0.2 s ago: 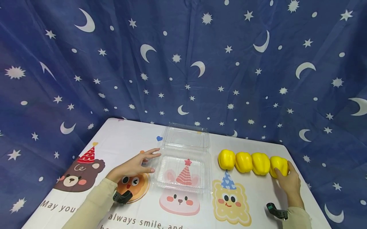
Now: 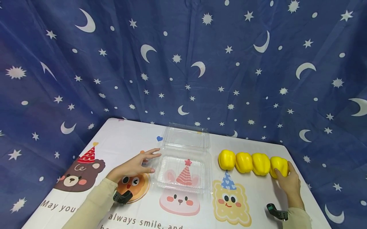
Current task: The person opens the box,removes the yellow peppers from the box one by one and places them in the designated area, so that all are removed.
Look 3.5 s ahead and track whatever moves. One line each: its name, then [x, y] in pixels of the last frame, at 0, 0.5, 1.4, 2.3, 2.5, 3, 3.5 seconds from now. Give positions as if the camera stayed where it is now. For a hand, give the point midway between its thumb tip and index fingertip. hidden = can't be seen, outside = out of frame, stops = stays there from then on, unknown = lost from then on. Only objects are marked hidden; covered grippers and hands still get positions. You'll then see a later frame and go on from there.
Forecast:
right hand: [284, 165] [285, 165] [285, 165] [262, 165] [257, 165] [247, 164] unknown

